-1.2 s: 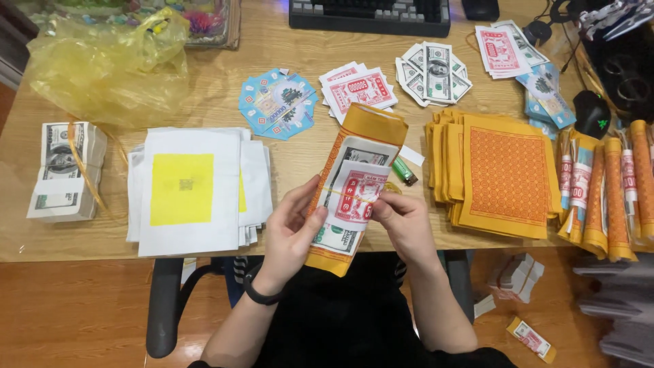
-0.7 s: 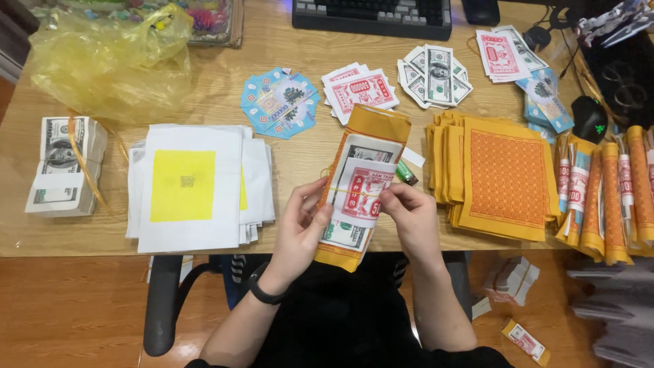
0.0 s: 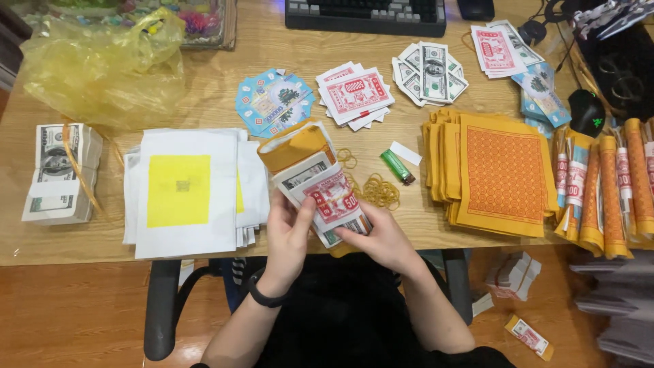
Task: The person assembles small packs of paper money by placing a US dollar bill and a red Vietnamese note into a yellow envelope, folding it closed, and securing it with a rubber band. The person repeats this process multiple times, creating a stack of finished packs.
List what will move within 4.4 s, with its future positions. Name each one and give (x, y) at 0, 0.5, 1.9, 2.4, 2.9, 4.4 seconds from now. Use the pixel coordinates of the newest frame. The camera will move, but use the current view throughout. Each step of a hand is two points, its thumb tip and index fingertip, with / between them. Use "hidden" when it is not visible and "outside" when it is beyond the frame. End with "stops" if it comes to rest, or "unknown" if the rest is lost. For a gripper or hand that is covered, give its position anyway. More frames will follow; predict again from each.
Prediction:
yellow pack with banknotes and rubber band: (315, 188) (305, 183) hidden outside outside hidden
yellow paper with orange patterned panel: (503, 176) (503, 176) (503, 176) (503, 176) (503, 176) (359, 187)
left hand: (308, 199)/(296, 171) (290, 190)/(267, 163) (299, 199)/(302, 192) (302, 200)/(304, 198) (296, 195)/(296, 185) (214, 183)/(213, 175)
right hand: (336, 235)/(339, 207) (357, 225)/(358, 195) unknown

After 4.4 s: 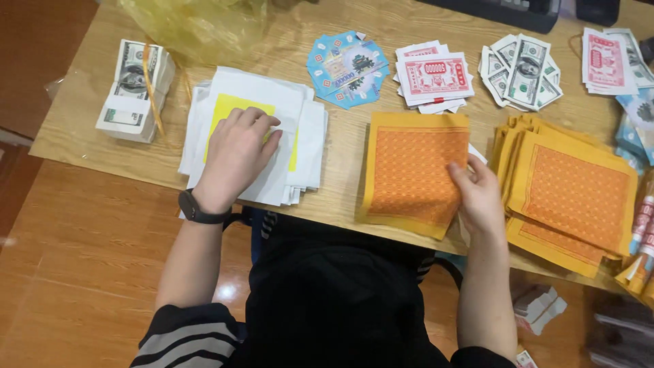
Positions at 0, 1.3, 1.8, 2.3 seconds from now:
white paper with yellow square: (248, 138) (257, 139) (333, 160) (409, 185)
left hand: (275, 133)/(275, 125) (237, 116)/(229, 103) (305, 127)/(305, 103) (389, 158)/(379, 116)
right hand: (455, 165)/(465, 151) (304, 173)/(293, 143) (375, 180)/(375, 163) (438, 206)/(434, 196)

